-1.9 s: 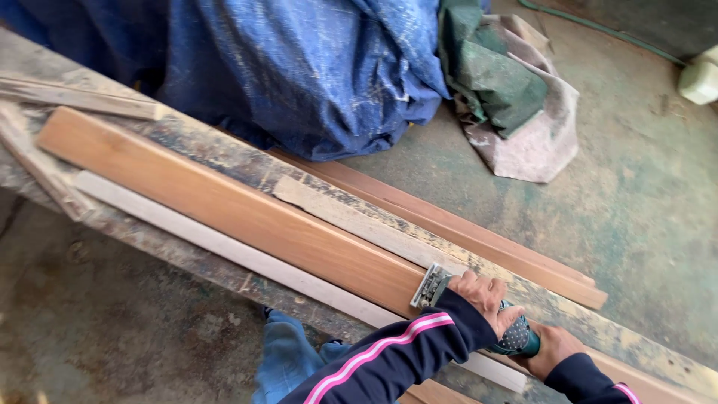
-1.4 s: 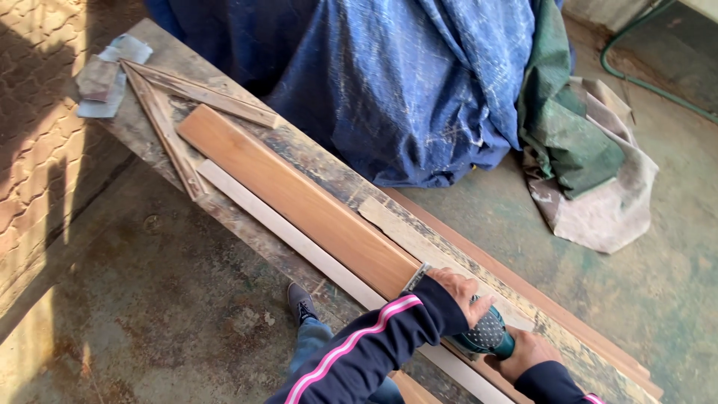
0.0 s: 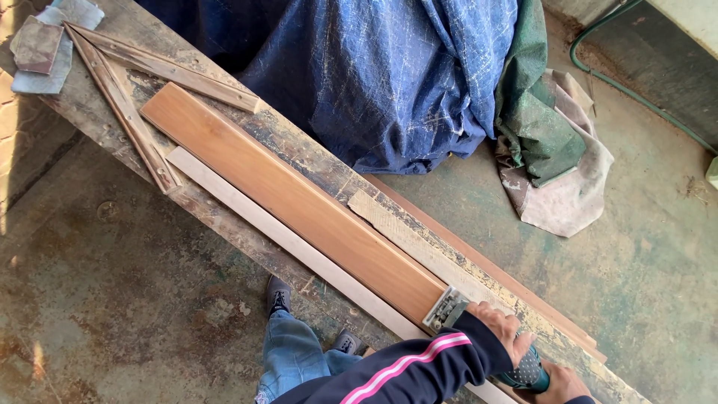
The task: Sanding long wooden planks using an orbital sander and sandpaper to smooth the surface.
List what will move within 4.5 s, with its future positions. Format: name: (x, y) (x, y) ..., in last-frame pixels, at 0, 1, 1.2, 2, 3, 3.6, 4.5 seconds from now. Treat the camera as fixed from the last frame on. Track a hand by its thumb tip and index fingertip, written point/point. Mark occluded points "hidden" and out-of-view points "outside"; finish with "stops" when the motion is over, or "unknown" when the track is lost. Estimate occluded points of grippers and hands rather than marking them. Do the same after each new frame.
teal orbital sander: (496, 346) (341, 233) (320, 217) (372, 259) (237, 137) (157, 92) (253, 160)
left hand: (530, 339)/(506, 329) (346, 193)/(338, 196) (324, 176)/(313, 181) (383, 227)/(371, 226) (224, 92)/(219, 103) (143, 50)/(139, 67) (243, 110)/(241, 120)
right hand: (520, 389)/(528, 371) (358, 264)/(371, 251) (333, 248)/(349, 236) (383, 299)/(403, 288) (259, 174)/(273, 160) (181, 127)/(195, 115) (276, 201)/(295, 193)

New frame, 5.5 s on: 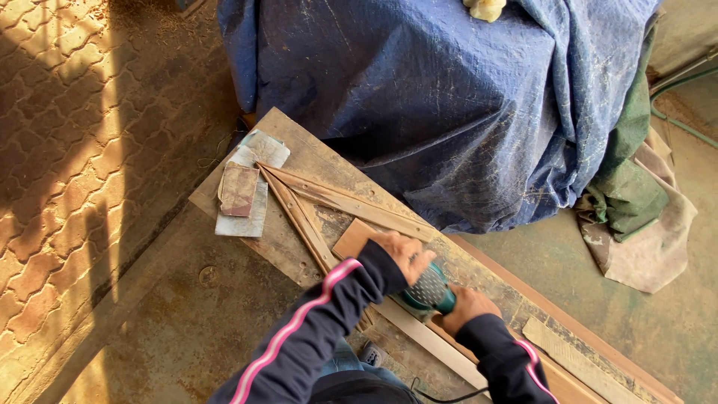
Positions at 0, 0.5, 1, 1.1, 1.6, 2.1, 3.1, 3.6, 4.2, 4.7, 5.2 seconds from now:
teal orbital sander: (420, 285) (506, 356) (448, 315) (430, 302) (371, 252) (375, 255) (526, 360) outside (496, 327) (395, 260) (430, 296)
left hand: (431, 255)/(413, 257) (534, 343)/(510, 334) (465, 291)/(446, 285) (441, 273)/(422, 270) (383, 221)/(371, 225) (383, 221)/(378, 225) (556, 339)/(534, 329) (627, 403)/(600, 386) (515, 302)/(492, 300) (404, 228)/(392, 231) (448, 271)/(433, 272)
right hand: (434, 318)/(440, 302) (518, 397)/(529, 382) (458, 349)/(475, 337) (436, 332)/(453, 320) (383, 288)/(394, 271) (387, 288)/(397, 275) (531, 394)/(541, 378) outside (510, 360)/(518, 341) (415, 293)/(423, 277) (451, 327)/(457, 317)

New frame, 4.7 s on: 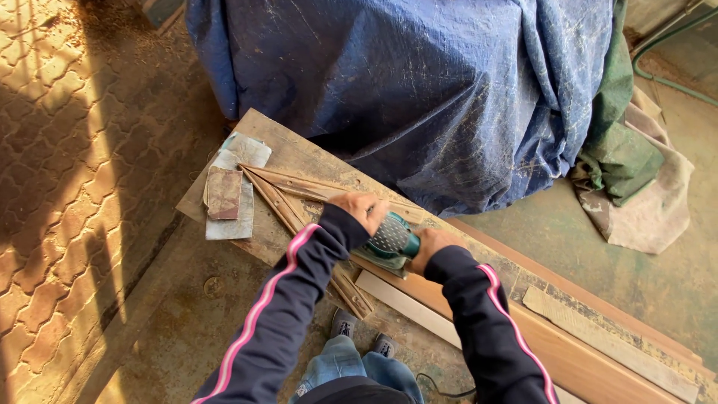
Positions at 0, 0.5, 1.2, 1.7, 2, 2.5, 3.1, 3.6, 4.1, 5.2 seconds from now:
teal orbital sander: (384, 238) (422, 269) outside outside outside (605, 380) (512, 320) (411, 263) (469, 279) outside
left hand: (387, 205)/(377, 209) (435, 242)/(421, 245) (676, 390)/(645, 380) outside outside (645, 373)/(616, 361) (529, 293)/(503, 294) (418, 233)/(406, 236) (471, 248)/(460, 248) outside
right hand: (407, 268)/(413, 252) (445, 297)/(452, 288) outside outside outside outside/(625, 401) (527, 351)/(531, 332) (439, 298)/(444, 281) (498, 317)/(497, 308) outside

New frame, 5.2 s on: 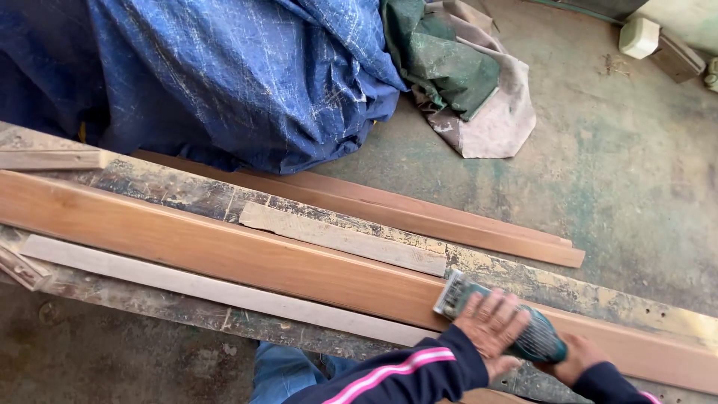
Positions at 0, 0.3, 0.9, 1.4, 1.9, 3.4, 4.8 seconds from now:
teal orbital sander: (507, 324) (541, 339) (431, 316) (545, 332) (520, 324) (630, 352) hidden
left hand: (516, 362)/(520, 307) (536, 387)/(554, 333) (441, 361)/(431, 308) (370, 326)/(355, 273) (349, 324)/(330, 277) (344, 326)/(333, 278) (19, 301)/outside
right hand: (535, 363)/(543, 346) (564, 379)/(575, 364) (471, 360)/(466, 338) (550, 382)/(567, 384) (526, 375)/(540, 374) (617, 389)/(632, 403) (168, 239)/(173, 201)

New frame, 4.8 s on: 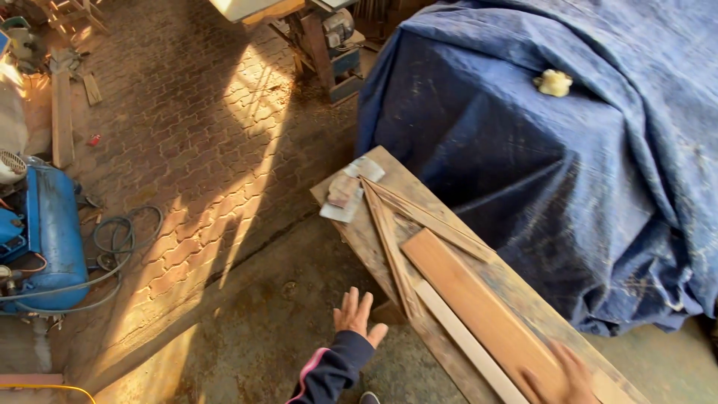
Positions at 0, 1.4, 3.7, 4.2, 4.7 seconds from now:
brown sandpaper piece: (342, 190) hidden (252, 267) (259, 269) (266, 271)
light blue sandpaper piece: hidden (349, 238) (349, 238) (349, 237) (276, 223)
left hand: (384, 325)/(368, 293) (352, 220)/(353, 209) (260, 282)/(264, 286) unknown

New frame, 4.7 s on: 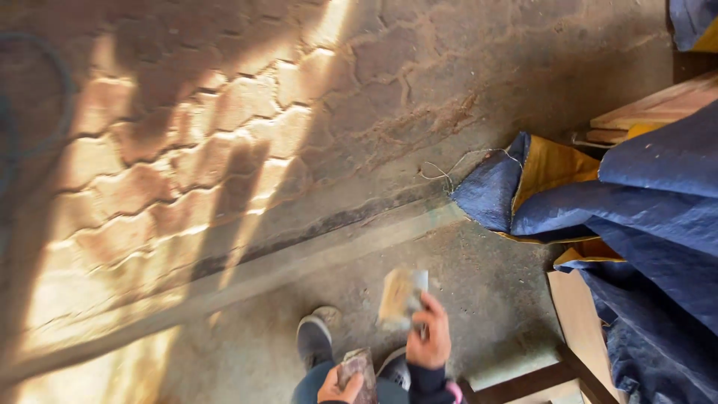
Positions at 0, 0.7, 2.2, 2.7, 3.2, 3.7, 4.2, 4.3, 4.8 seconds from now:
brown sandpaper piece: (357, 374) outside hidden hidden hidden outside outside outside outside
light blue sandpaper piece: (403, 297) outside outside outside hidden hidden outside outside outside
left hand: (355, 387)/(347, 371) outside unknown

